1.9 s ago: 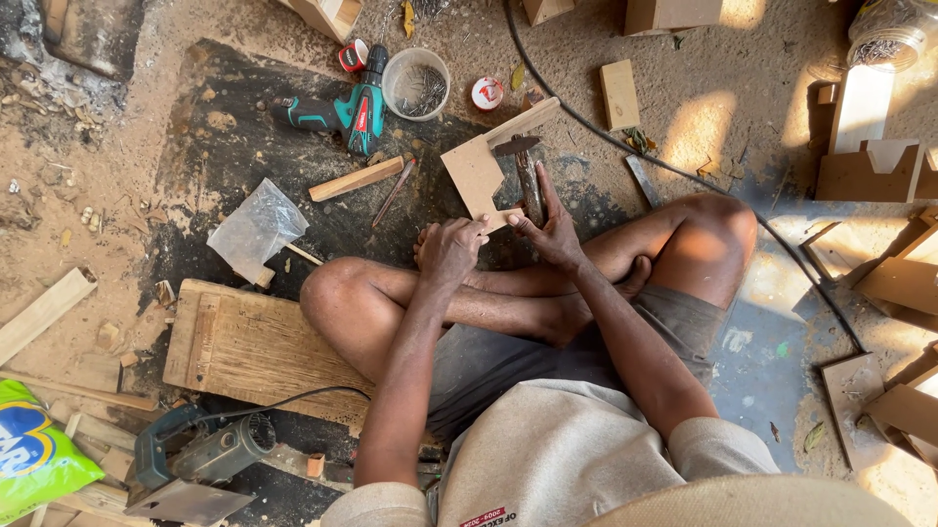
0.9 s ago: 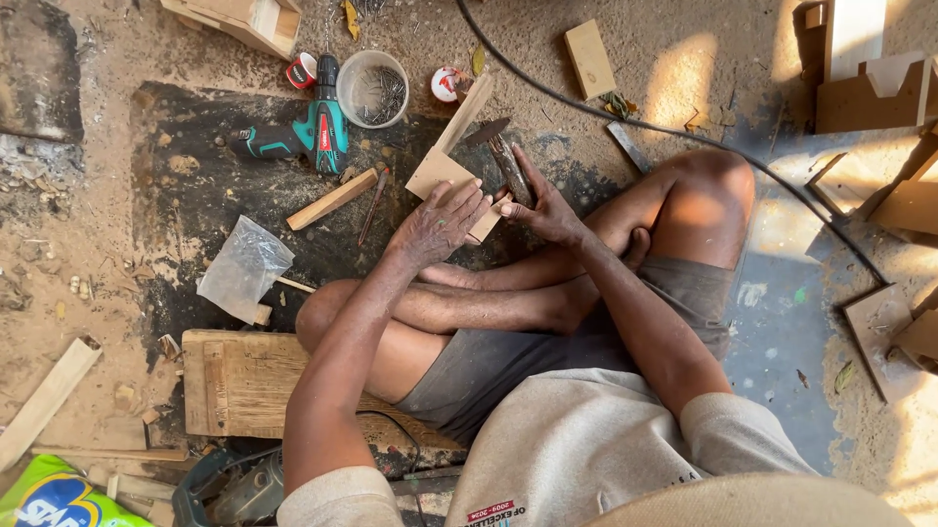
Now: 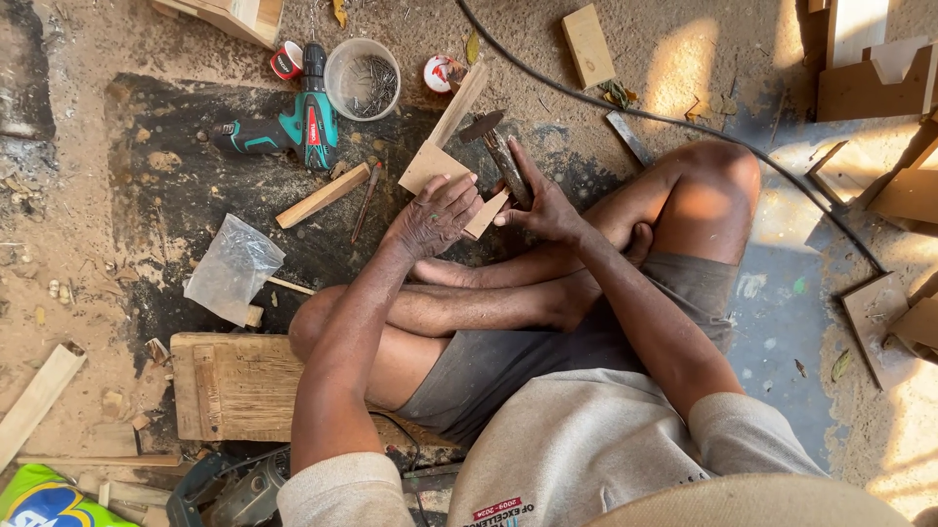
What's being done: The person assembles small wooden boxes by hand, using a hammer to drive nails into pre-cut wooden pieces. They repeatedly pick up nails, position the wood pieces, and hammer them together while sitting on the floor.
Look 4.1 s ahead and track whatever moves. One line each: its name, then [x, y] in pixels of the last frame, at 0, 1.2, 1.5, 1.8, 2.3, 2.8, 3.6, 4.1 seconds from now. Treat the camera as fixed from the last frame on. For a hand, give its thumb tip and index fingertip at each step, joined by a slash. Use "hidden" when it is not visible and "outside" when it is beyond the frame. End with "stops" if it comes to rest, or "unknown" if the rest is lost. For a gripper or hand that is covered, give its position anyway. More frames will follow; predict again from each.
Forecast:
hammer with wooden handle: [500, 152] [515, 161] [512, 190] [521, 221] [518, 231] [524, 217] [539, 225] [565, 185]
left hand: [464, 219]/[478, 196] [467, 214]/[482, 192] [469, 216]/[484, 194] [472, 212]/[485, 193] [471, 210]/[487, 191] [469, 207]/[486, 192] [469, 206]/[486, 192] [479, 238]/[483, 191]
right hand: [494, 222]/[514, 135] [513, 217]/[536, 145] [522, 229]/[527, 176] [548, 256]/[540, 214] [551, 258]/[535, 222] [552, 249]/[544, 210] [558, 257]/[562, 217] [566, 221]/[587, 170]

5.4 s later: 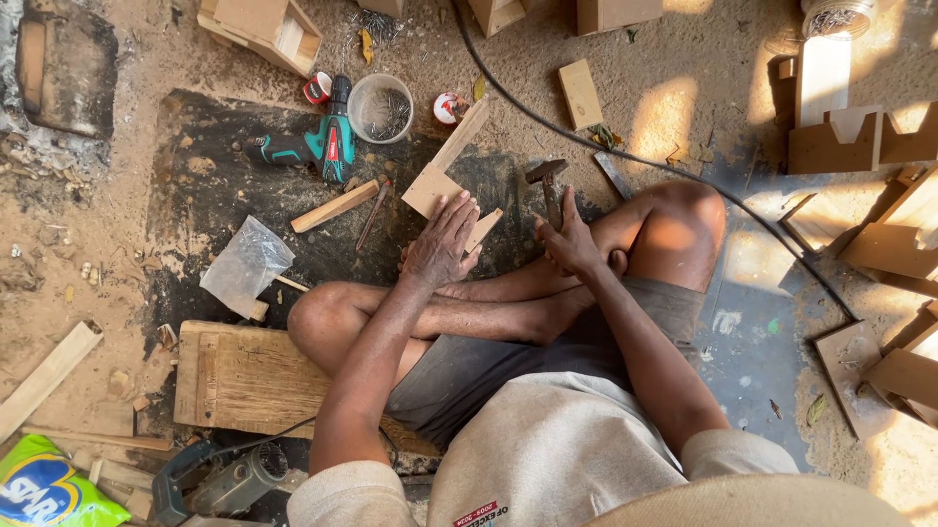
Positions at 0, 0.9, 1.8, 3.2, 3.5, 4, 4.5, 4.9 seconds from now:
left hand: [479, 249]/[473, 205] [439, 200]/[423, 179] [400, 108]/[387, 108] [468, 220]/[472, 212] [473, 219]/[480, 210] [475, 221]/[472, 205] stops
right hand: [539, 223]/[578, 184] [546, 231]/[552, 233] [535, 232]/[543, 229] [542, 247]/[550, 239] stops

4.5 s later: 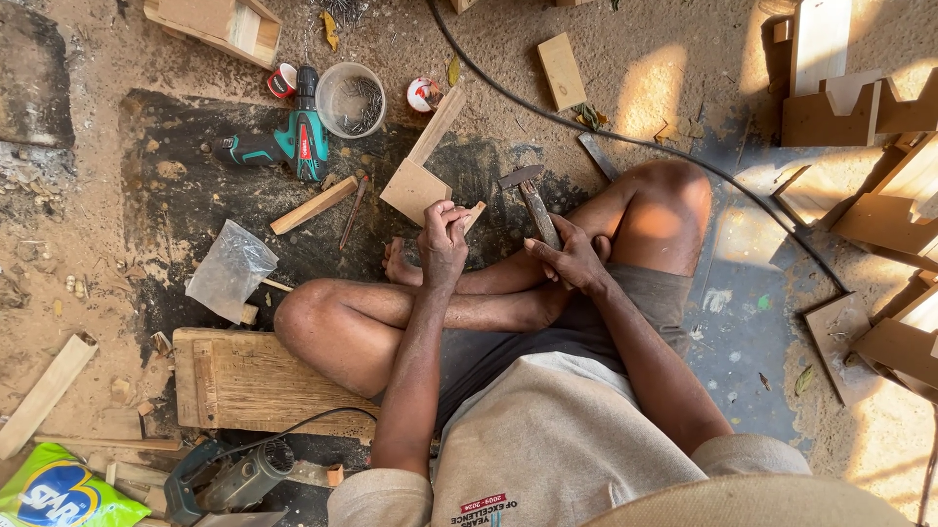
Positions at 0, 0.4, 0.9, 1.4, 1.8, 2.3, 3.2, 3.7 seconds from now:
hammer with wooden handle: [535, 205] [535, 204] [534, 204] [524, 213] [511, 228] [504, 230] [514, 222] [512, 231]
right hand: [526, 242]/[534, 228] [528, 240]/[534, 227] [533, 232]/[531, 225] [529, 247]/[539, 208] [524, 263]/[533, 216] [526, 263]/[525, 218] [534, 254]/[538, 209] [531, 260]/[533, 216]

